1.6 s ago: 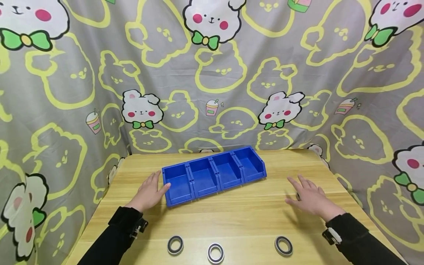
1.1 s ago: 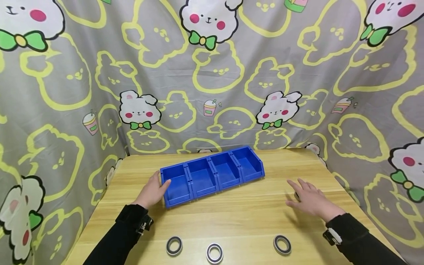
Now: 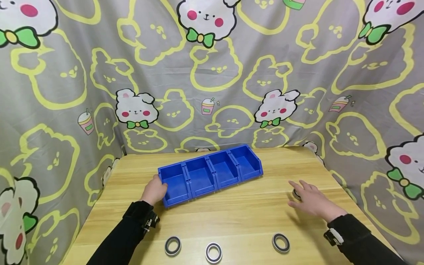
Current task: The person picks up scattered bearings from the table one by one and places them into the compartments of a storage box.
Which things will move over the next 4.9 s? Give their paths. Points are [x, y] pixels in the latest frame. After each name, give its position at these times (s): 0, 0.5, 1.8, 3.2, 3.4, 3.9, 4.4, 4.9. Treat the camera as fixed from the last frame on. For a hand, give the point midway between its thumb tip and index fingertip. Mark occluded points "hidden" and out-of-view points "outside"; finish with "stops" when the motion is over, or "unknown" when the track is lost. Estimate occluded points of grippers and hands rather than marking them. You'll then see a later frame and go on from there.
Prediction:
blue four-compartment storage box: [210, 175] [210, 175] [224, 190] stops
left hand: [164, 180] [165, 181] [173, 185] stops

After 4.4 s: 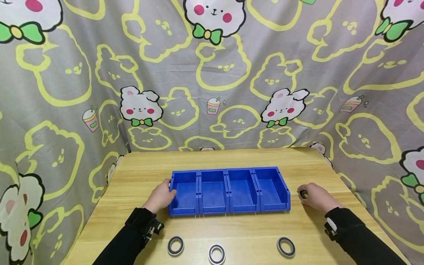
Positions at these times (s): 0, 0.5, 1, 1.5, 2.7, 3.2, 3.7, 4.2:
black and silver ring bearing: [304, 194] [303, 195] [298, 183] [274, 178] [263, 185] stops
right hand: [306, 198] [305, 199] [299, 186] [275, 181] [266, 189] [266, 187] [273, 193] [273, 227]

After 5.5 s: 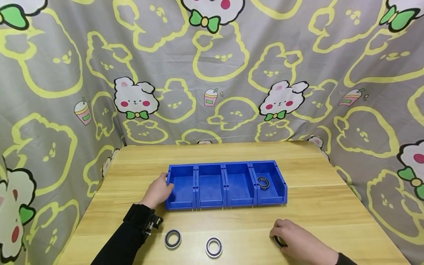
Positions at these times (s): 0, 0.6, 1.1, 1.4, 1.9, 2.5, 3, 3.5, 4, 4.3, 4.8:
black and silver ring bearing: [280, 240] [262, 208] [245, 183] [239, 179] [233, 181] [233, 185] [233, 184] stops
right hand: [281, 247] [262, 213] [245, 188] [240, 184] [238, 185] [237, 187] [236, 187] [236, 186] [254, 166] [278, 165] [281, 168]

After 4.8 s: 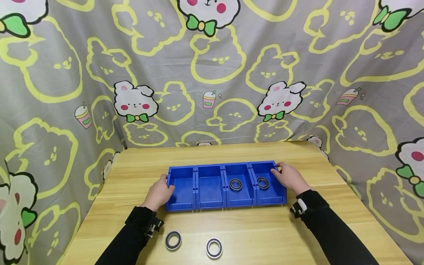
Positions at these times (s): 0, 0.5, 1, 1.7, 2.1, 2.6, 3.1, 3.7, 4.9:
black and silver ring bearing: [214, 248] [214, 248] [214, 248] [214, 248] [214, 248] [215, 249] [215, 250] [215, 251] [213, 186]
left hand: [174, 180] [173, 181] [173, 180] [196, 189] [222, 232] [224, 257] [226, 257] [223, 259] [218, 191]

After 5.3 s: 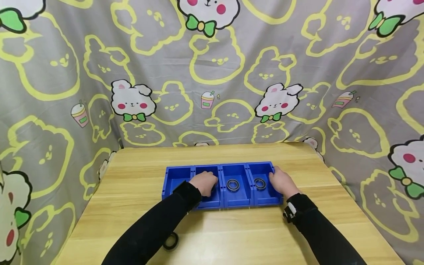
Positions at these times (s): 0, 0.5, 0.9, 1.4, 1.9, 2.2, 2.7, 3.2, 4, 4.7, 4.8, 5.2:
black and silver ring bearing: [170, 241] [170, 241] [170, 241] [170, 241] [170, 241] [170, 241] [173, 240] [175, 240] [174, 241] [172, 215] [172, 205] [180, 189]
left hand: [216, 191] [216, 188] [218, 185] [219, 185] [209, 211] [201, 227] [189, 241] [182, 242] [179, 247] [180, 220] [180, 210] [186, 194]

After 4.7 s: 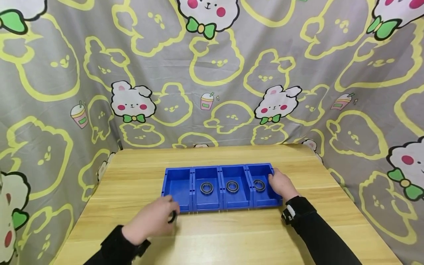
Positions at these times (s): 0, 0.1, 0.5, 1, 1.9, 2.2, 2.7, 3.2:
black and silver ring bearing: [172, 216] [171, 206] [179, 190] [184, 187] [185, 187] [185, 187] [182, 189] [180, 189]
left hand: [179, 221] [179, 211] [185, 195] [189, 191] [188, 191] [188, 191] [190, 185] [182, 176]

